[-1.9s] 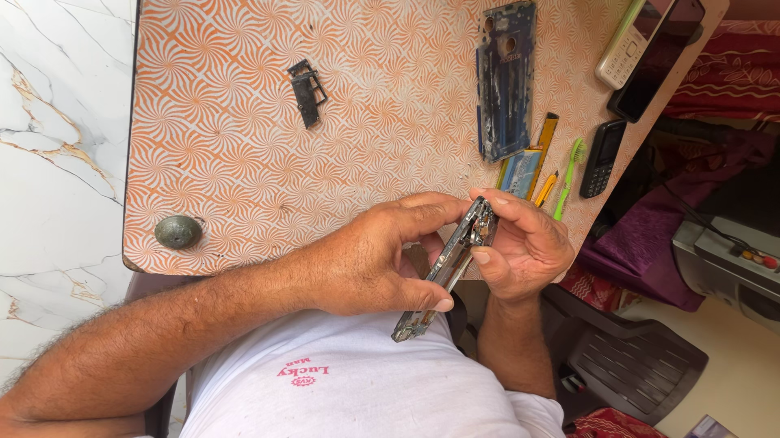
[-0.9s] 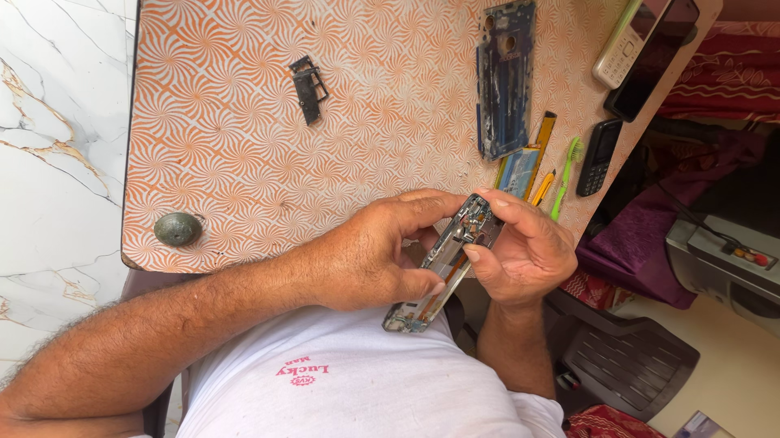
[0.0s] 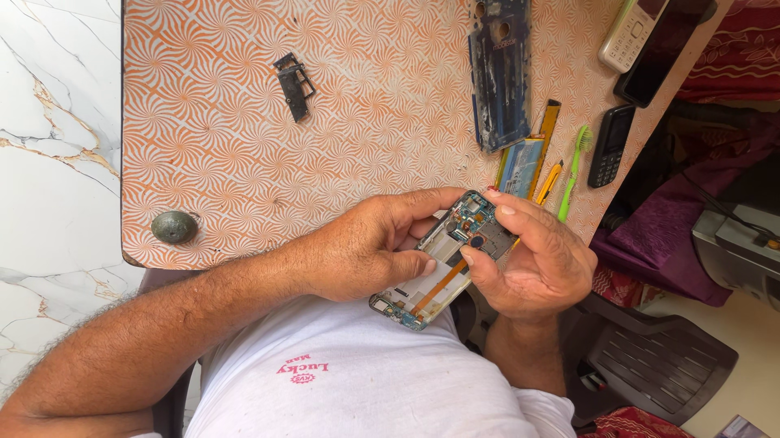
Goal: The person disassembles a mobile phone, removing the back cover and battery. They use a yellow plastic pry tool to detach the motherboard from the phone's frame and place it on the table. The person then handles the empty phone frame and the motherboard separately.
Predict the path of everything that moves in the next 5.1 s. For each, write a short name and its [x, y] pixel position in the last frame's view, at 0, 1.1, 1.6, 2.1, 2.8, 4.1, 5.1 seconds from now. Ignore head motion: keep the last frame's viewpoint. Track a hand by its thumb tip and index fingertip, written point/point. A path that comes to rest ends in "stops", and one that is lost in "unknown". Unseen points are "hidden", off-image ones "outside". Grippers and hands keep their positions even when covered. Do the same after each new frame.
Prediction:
opened smartphone frame with orange ribbon cable: [441, 262] [461, 268] [461, 269] [441, 278] [437, 272] [438, 239] [440, 262]
small phone motherboard: [480, 226] [494, 216] [496, 216] [490, 226] [531, 161] [431, 122] [431, 122]
left hand: [428, 265]/[474, 196] [435, 296]/[474, 193] [436, 297]/[472, 191] [440, 232]/[466, 216] [434, 224]/[459, 221] [409, 226]/[447, 183] [421, 211]/[429, 235]
right hand: [467, 246]/[507, 209] [493, 241]/[511, 191] [501, 239]/[510, 189] [503, 251]/[497, 203] [583, 179]/[534, 170] [483, 215]/[478, 168] [463, 203]/[427, 166]

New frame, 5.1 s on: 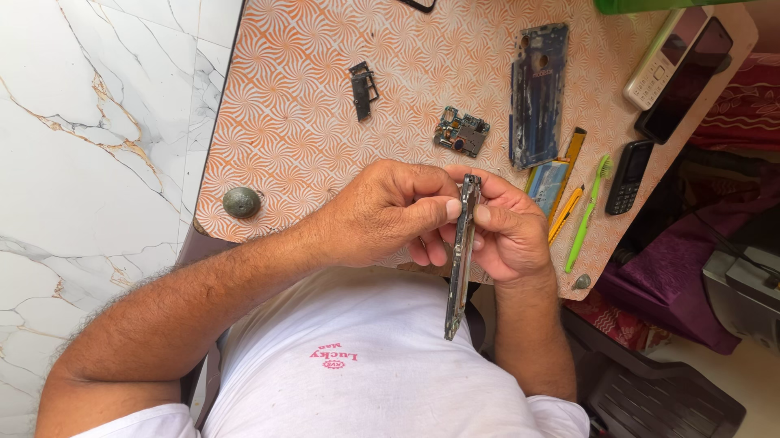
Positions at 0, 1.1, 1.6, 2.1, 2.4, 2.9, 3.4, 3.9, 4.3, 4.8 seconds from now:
left hand: [453, 203]/[456, 228] [456, 214]/[453, 237] [455, 211]/[451, 235] [447, 214]/[445, 229] [445, 216]/[439, 232] [445, 219]/[436, 238] [447, 216]/[447, 236] [455, 216]/[452, 233] [453, 223]/[453, 233] [452, 230]/[441, 236]
right hand: [484, 206]/[451, 174] [482, 209]/[445, 180] [478, 209]/[446, 181] [480, 212]/[461, 175] [482, 215]/[466, 176] [485, 222]/[475, 180] [502, 228]/[494, 189] [497, 222]/[486, 183] [491, 212]/[471, 183] [485, 214]/[475, 180]

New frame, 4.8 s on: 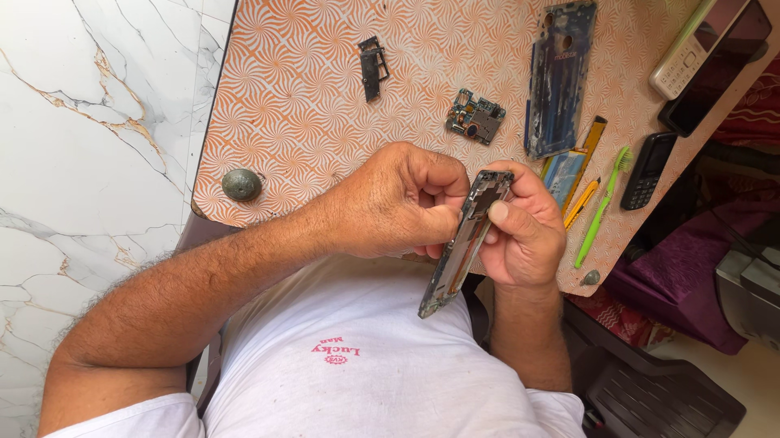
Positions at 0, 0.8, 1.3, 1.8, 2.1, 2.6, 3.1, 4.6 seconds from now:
opened smartphone frame with orange ribbon cable: [464, 243] [476, 231] [413, 168] [417, 168] [427, 201] [439, 219] [440, 224] [438, 234]
small phone motherboard: [475, 118] [475, 118] [475, 118] [484, 134] [529, 185] [500, 199] [490, 182] [481, 200]
left hand: [465, 222]/[452, 228] [460, 229]/[466, 222] [395, 169]/[423, 130] [400, 170]/[428, 133] [414, 191]/[441, 157] [430, 203]/[470, 156] [414, 234]/[470, 158] [413, 224]/[474, 178]
right hand: [499, 207]/[490, 169] [516, 202]/[513, 164] [494, 186]/[529, 141] [485, 153]/[500, 116] [531, 205]/[556, 167] [503, 214]/[523, 177] [488, 201]/[508, 163] [479, 221]/[500, 183]

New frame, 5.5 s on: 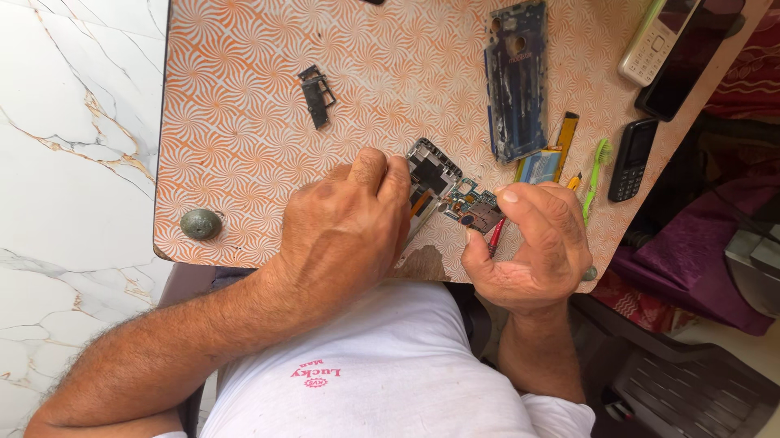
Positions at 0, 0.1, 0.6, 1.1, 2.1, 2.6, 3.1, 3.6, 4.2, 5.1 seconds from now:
small phone motherboard: [472, 207] [475, 208] [475, 214] [462, 223] [461, 226] [461, 225] [460, 215] [457, 212] [465, 217] [459, 211]
left hand: [401, 205]/[394, 160] [415, 211]/[421, 174] [427, 217]/[439, 196] [445, 251]/[473, 179] [441, 251]/[471, 189] [441, 251]/[467, 185] [438, 240]/[458, 181] [439, 237]/[457, 179] [440, 234]/[460, 178] [438, 204]/[444, 181]
right hand: [474, 219]/[508, 195] [478, 220]/[522, 200] [476, 227]/[519, 205] [458, 244]/[509, 210] [455, 252]/[487, 229] [457, 250]/[485, 224] [455, 240]/[469, 219] [453, 234]/[464, 215] [459, 267]/[497, 220] [460, 243]/[483, 219]

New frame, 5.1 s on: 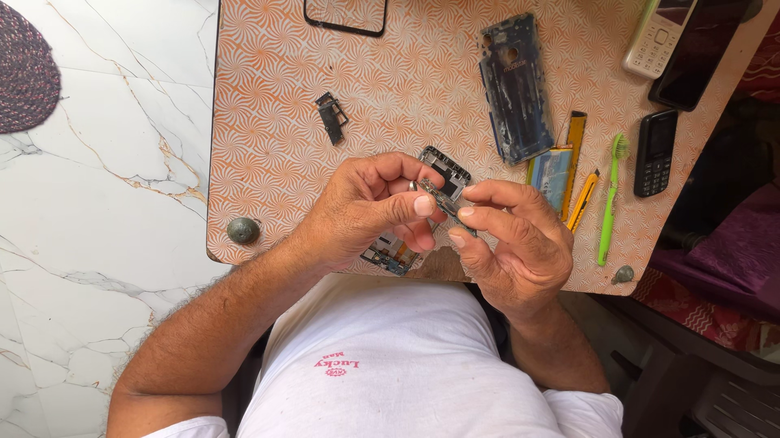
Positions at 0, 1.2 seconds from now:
small phone motherboard: [447, 208] [464, 213]
left hand: [425, 202]/[438, 185] [432, 225]/[458, 175]
right hand: [448, 237]/[467, 213] [466, 238]/[479, 233]

